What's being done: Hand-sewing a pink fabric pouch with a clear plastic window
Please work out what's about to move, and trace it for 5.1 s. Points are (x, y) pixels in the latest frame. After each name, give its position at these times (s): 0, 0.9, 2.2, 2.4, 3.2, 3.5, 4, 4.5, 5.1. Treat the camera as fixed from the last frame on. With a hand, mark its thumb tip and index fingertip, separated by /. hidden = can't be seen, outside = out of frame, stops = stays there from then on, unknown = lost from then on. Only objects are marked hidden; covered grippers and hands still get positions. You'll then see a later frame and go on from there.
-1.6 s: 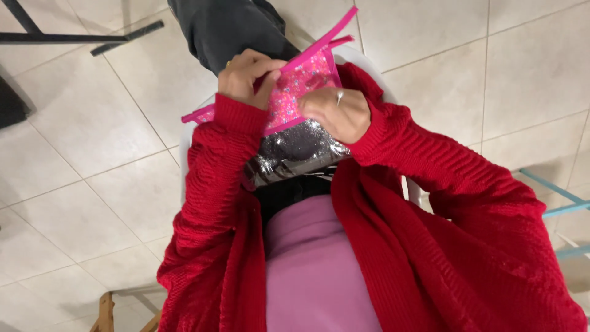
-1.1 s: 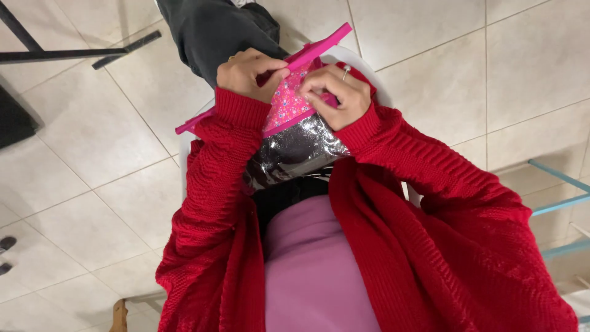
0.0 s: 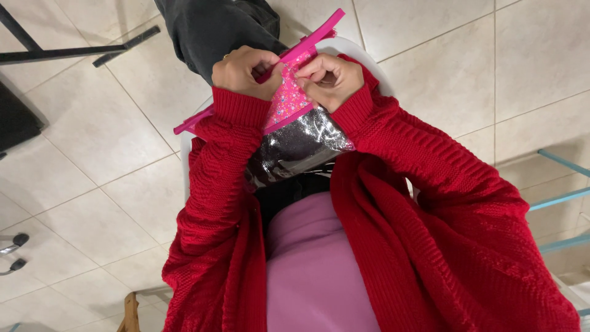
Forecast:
silver scissors with white label: (318, 171) (318, 171) (318, 171) (318, 171) (318, 171) (318, 171) (316, 172) (320, 166) (301, 119)
sewing needle: hidden (303, 94) (296, 30) (297, 28) (280, 41) (270, 48) (255, 57) (241, 66) (243, 69)
left hand: (276, 66)/(278, 68) (279, 79)/(284, 80) (266, 66)/(275, 60) (254, 87)/(256, 74) (269, 67)/(258, 49) (261, 81)/(257, 81) (234, 82)/(238, 87) (225, 73)/(228, 72) (225, 76)/(229, 76)
right hand: (300, 78)/(298, 79) (306, 93)/(307, 91) outside/(293, 15) outside/(297, 13) (281, 24)/(285, 33) (287, 108)/(292, 99) (309, 179)/(308, 177) (328, 169)/(309, 165) (347, 138)/(295, 134)

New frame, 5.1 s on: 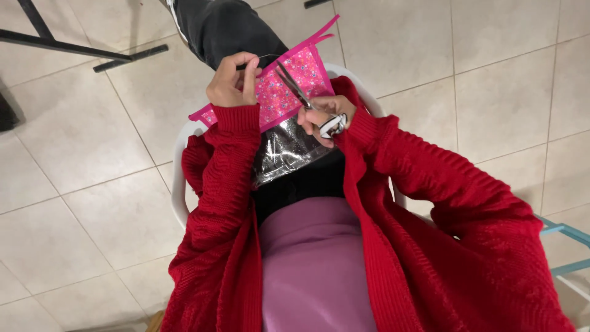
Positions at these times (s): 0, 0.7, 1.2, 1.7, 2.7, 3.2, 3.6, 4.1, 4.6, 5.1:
silver scissors with white label: (310, 106) (305, 116) (310, 174) stops
sewing needle: (266, 56) (258, 56) outside outside outside stops
left hand: (252, 58)/(254, 59) (248, 60)/(248, 60) outside outside outside unknown
right hand: (348, 127)/(302, 121) (296, 142)/(304, 132) (335, 185)/(311, 182) outside outside outside outside outside outside outside

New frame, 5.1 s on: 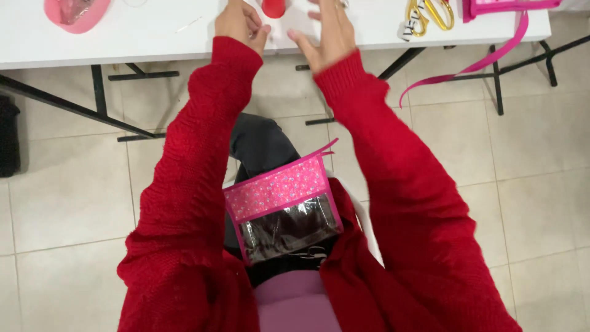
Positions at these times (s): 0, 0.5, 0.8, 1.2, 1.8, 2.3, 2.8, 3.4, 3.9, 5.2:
silver scissors with white label: (309, 255) (305, 264) (326, 269) (294, 66) (292, 57) (341, 9) (331, 13) (331, 13) (331, 13) hidden
sewing needle: (189, 25) (189, 25) (189, 25) (189, 25) (189, 25) (193, 27) (260, 47) (253, 49) (256, 140) (285, 272)
left hand: (269, 30)/(256, 17) (243, 85)/(245, 82) (230, 46)/(236, 52) (245, 14)/(246, 8) (243, 15)/(247, 16) (214, 61)/(188, 31) (246, 63)/(252, 51) (237, 59)/(242, 60) (252, 143)/(250, 137) (281, 262)/(276, 258)
right hand: (289, 45)/(299, 5) (314, 266)/(310, 261) (327, 268)/(322, 258) (300, 90)/(290, 68) (301, 77)/(290, 52) (357, 33)/outside (285, 49)/(286, 37) (257, 40)/(263, 44) (273, 153)/(274, 150) (286, 268)/(291, 261)

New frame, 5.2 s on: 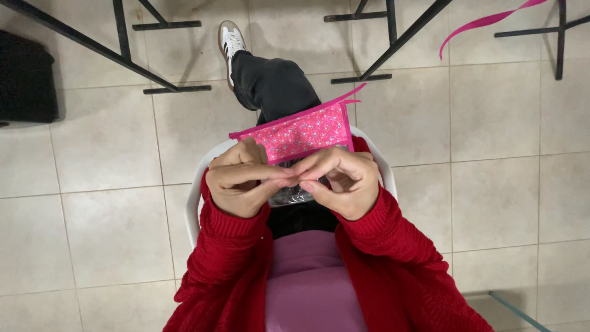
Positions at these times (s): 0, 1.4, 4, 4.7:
sewing needle: (297, 179) (300, 182) hidden (238, 117)
left hand: (293, 180)/(288, 173) (299, 188)/(293, 180) (30, 107)/(10, 101) (204, 95)/(201, 97)

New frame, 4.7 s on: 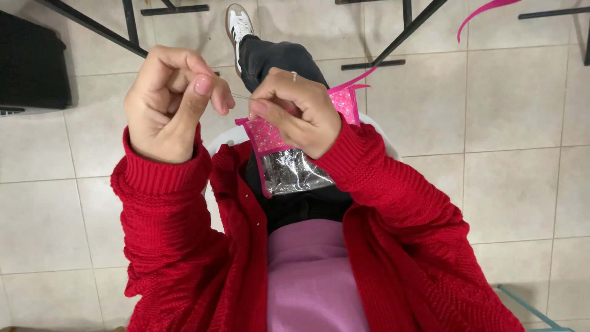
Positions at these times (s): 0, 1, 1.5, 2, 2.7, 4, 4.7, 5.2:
sewing needle: (242, 98) (255, 115) (270, 120) (287, 127) (287, 124) hidden (322, 92) (307, 108)
left hand: (207, 74)/(204, 77) (246, 92)/(249, 97) (256, 99)/(259, 104) (212, 102)/(219, 98) (267, 135)/(276, 135) (272, 105)/(268, 126) (288, 127)/(284, 132) (274, 142)/(277, 140)
right hand: (252, 102)/(252, 116) (255, 119)/(261, 116) (265, 141)/(264, 124) (290, 118)/(285, 134) (293, 110)/(285, 124) (284, 113)/(288, 136) (337, 76)/(330, 100) (317, 111)/(315, 112)

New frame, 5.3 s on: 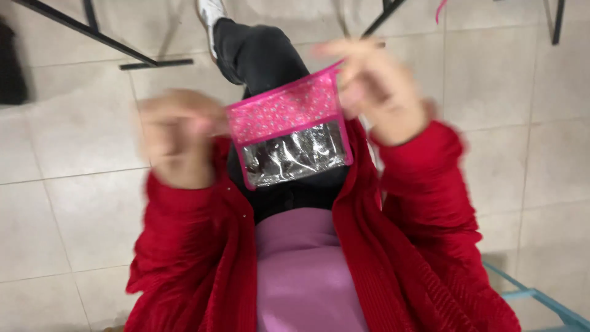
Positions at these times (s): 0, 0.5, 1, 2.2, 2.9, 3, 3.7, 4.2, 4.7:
pink pouch with clear plastic window: (289, 132) (289, 132) (289, 132) (300, 127) stops
left hand: (194, 114)/(198, 119) (115, 121)/(116, 126) (271, 99)/(270, 107) (317, 80)/(318, 84) (309, 77)/(311, 85) (310, 78)/(311, 84) (310, 80)/(311, 81) stops
right hand: (346, 88)/(339, 68) outside/(588, 106) (489, 87)/(493, 70) (333, 75)/(345, 78) (369, 46)/(368, 42) (331, 67)/(330, 58) (322, 67)/(326, 68) stops

